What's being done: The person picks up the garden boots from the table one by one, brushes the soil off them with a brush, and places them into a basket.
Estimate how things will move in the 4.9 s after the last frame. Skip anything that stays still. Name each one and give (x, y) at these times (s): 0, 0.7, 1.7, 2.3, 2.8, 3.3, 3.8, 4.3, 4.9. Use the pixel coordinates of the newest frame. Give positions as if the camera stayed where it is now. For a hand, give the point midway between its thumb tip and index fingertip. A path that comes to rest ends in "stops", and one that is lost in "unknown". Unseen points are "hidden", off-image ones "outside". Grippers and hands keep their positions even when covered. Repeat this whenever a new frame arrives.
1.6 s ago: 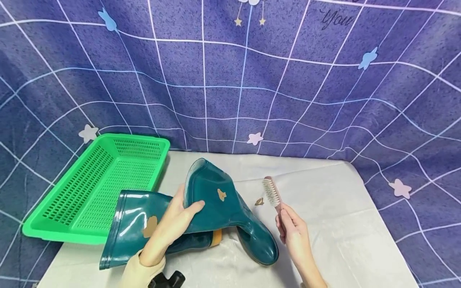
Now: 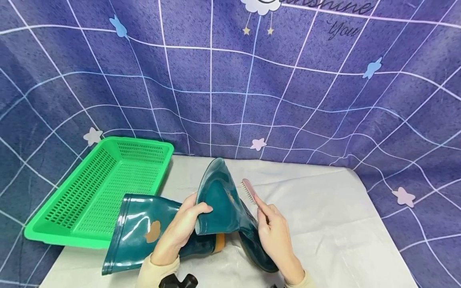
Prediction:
pink scrub brush: (251, 194) (241, 200) (243, 196) (250, 196) (243, 204) (240, 201) (260, 198) (256, 210) (260, 215)
right hand: (251, 203) (245, 208) (247, 208) (251, 207) (246, 213) (246, 211) (258, 208) (256, 215) (262, 217)

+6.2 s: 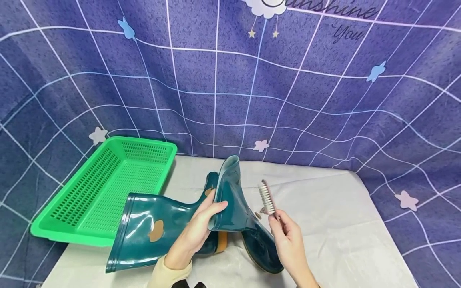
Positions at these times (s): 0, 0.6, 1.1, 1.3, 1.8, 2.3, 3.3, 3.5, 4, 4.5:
teal rubber boot: (240, 214) (244, 215) (245, 216) (249, 219) (247, 215) (249, 195) (170, 149) (152, 147) (115, 153) (100, 160)
pink scrub brush: (268, 199) (275, 205) (294, 206) (301, 206) (312, 203) (313, 204) (306, 205) (305, 205) (303, 207) (302, 207)
left hand: (219, 193) (232, 185) (226, 184) (231, 183) (235, 173) (235, 153) (144, 102) (122, 96) (74, 102) (52, 116)
right hand: (262, 215) (269, 219) (287, 220) (294, 220) (304, 216) (305, 218) (300, 219) (299, 219) stops

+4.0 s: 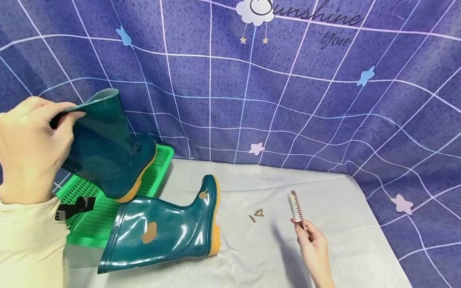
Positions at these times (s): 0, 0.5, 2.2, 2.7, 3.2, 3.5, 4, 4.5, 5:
teal rubber boot: (108, 154) (96, 160) (79, 182) (74, 177) stops
teal rubber boot: (170, 230) (170, 230) (170, 230) (170, 230) (170, 230) (170, 230) (166, 223) (167, 223) (182, 215)
pink scrub brush: (296, 209) (295, 210) (282, 216) (277, 215) (277, 215) (275, 215) (276, 216) (274, 216) (271, 213)
left hand: (70, 104) (50, 118) (12, 151) (38, 164) (90, 199) (115, 212) (117, 210) (125, 204) (161, 208)
right hand: (289, 222) (289, 224) (278, 229) (274, 229) (274, 229) (272, 229) (273, 230) (272, 229) (272, 221)

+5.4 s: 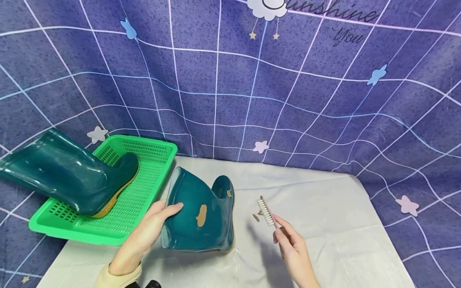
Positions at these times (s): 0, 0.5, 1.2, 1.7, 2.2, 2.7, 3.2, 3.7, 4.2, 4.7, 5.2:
pink scrub brush: (267, 213) (241, 220) (213, 220) (224, 217) (216, 219) (225, 221) (219, 217) (237, 221) (213, 223) (226, 223) (220, 219)
left hand: (182, 205) (193, 202) stops
right hand: (269, 222) (245, 229) (220, 236) (231, 230) (223, 234) (234, 233) (230, 231) (243, 232) (220, 239) (235, 236) (227, 235)

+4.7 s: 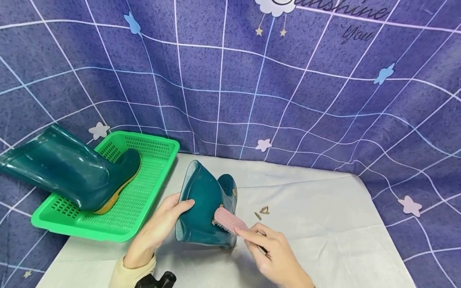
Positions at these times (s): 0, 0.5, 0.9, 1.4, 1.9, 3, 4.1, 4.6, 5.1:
teal rubber boot: (208, 209) (209, 209) (208, 209) (209, 208) (208, 210) (205, 210) (196, 221) stops
pink scrub brush: (230, 222) (223, 217) (235, 218) (222, 224) (248, 226) (256, 210) (240, 210) (235, 211) (245, 206)
left hand: (194, 199) (195, 200) (194, 200) (194, 200) (193, 200) (186, 201) (175, 209) stops
right hand: (238, 235) (231, 233) (243, 232) (231, 238) (252, 234) (258, 219) (241, 219) (237, 221) (242, 218)

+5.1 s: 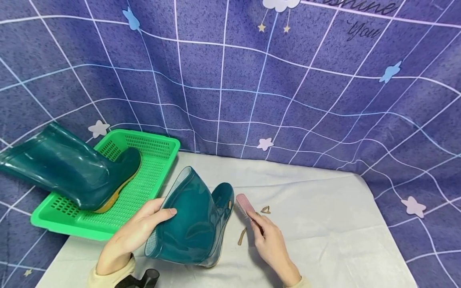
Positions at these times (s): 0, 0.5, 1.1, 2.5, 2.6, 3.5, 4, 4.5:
teal rubber boot: (195, 222) (195, 221) (195, 222) (197, 223) (196, 223) (199, 222) (195, 212) (195, 212)
pink scrub brush: (246, 206) (242, 209) (231, 210) (234, 212) (237, 212) (245, 204) (256, 198) (258, 198)
left hand: (175, 209) (177, 209) (177, 209) (179, 209) (179, 209) (185, 197) (187, 186) (175, 191)
right hand: (244, 218) (241, 220) (234, 223) (234, 222) (237, 220) (245, 216) (256, 211) (259, 209)

